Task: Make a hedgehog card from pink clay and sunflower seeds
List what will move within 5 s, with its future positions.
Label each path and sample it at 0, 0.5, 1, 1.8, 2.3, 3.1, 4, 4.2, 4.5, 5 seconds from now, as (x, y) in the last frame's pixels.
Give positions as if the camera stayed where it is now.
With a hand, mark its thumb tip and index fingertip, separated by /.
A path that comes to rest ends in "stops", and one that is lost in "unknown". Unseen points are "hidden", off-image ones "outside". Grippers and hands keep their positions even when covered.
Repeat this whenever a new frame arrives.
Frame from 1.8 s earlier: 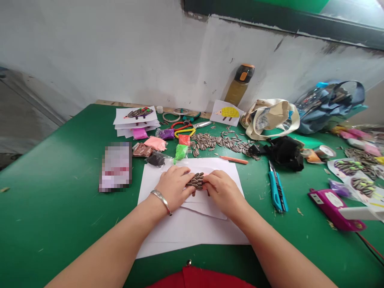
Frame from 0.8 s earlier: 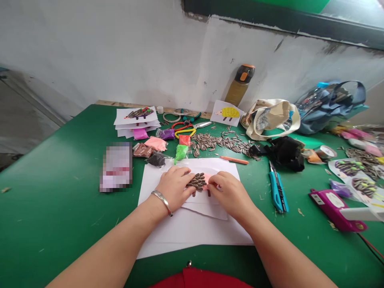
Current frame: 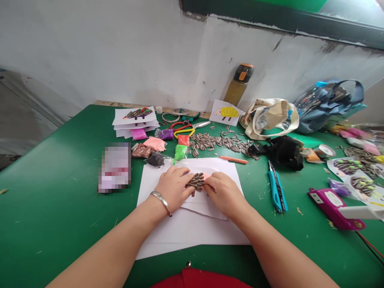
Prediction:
striped sunflower seed: hidden hidden hidden hidden (196, 151) (211, 159) (205, 183) stops
right hand: (208, 184)/(206, 190) (221, 177)/(218, 181) (218, 174)/(215, 174) (205, 154)/(196, 154) (201, 154)/(195, 155) (215, 159)/(212, 161) (211, 182)/(208, 185) (210, 182)/(207, 185) stops

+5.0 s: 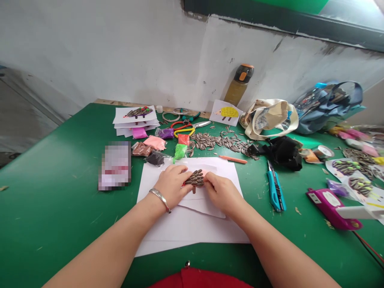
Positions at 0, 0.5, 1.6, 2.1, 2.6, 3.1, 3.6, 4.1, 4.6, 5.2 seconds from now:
striped sunflower seed: hidden hidden hidden hidden hidden hidden hidden (199, 147) (203, 147) (206, 164)
right hand: (207, 183)/(205, 186) (212, 183)/(213, 190) (212, 177)/(205, 175) (211, 177)/(202, 172) (210, 177)/(201, 173) (211, 176)/(203, 173) (210, 154)/(202, 155) (204, 150)/(200, 152) (207, 149)/(201, 149) (210, 165)/(206, 164)

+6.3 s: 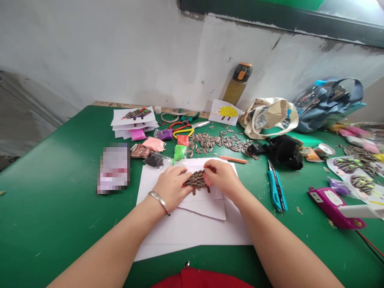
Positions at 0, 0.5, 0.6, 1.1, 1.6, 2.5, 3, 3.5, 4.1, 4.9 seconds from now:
right hand: (210, 171)/(204, 172) (209, 172)/(205, 174) (209, 172)/(205, 174) (210, 170)/(204, 168) (211, 173)/(211, 180) (212, 173)/(210, 183) (208, 173)/(202, 179) (215, 164)/(207, 162) (206, 150)/(203, 153) (211, 150)/(205, 149)

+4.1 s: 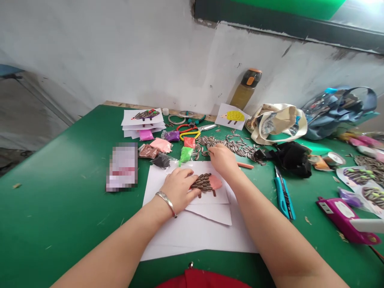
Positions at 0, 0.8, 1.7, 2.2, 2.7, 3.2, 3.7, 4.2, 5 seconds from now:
right hand: (212, 153)/(209, 156) (218, 153)/(212, 152) (218, 176)/(213, 177) (220, 176)/(215, 176) (221, 175)/(215, 176) (218, 176)/(212, 178) (218, 176)/(216, 185) (219, 176)/(213, 175) (217, 177)/(214, 181)

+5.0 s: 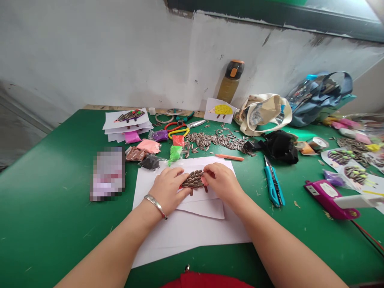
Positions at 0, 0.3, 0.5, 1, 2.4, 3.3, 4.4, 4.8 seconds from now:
striped sunflower seed: hidden hidden hidden hidden hidden (192, 150) (203, 175) (203, 175)
left hand: (191, 189)/(191, 181) (191, 189)/(191, 182) (191, 190)/(191, 183) (191, 190)/(191, 182) (191, 189)/(190, 182) (191, 190)/(190, 181) (191, 190)/(191, 181) (183, 190)/(188, 177)
right hand: (207, 174)/(205, 178) (206, 174)/(205, 180) (205, 173)/(205, 179) (207, 173)/(207, 180) (210, 171)/(208, 178) (197, 151)/(193, 154) (209, 176)/(203, 180) (210, 175)/(205, 178)

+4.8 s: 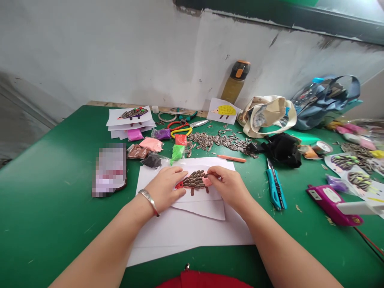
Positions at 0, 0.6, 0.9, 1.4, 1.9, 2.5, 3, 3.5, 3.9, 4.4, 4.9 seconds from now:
left hand: (184, 189)/(190, 177) (174, 183)/(178, 173) (178, 189)/(181, 175) (180, 193)/(183, 180) stops
right hand: (212, 176)/(207, 178) (211, 176)/(208, 181) (209, 176)/(208, 183) (208, 176)/(206, 180) (207, 177)/(205, 180) (209, 176)/(207, 181) (206, 178)/(208, 185) (207, 178)/(209, 186) (207, 158)/(201, 162) (194, 152)/(191, 153) (207, 149)/(202, 150)

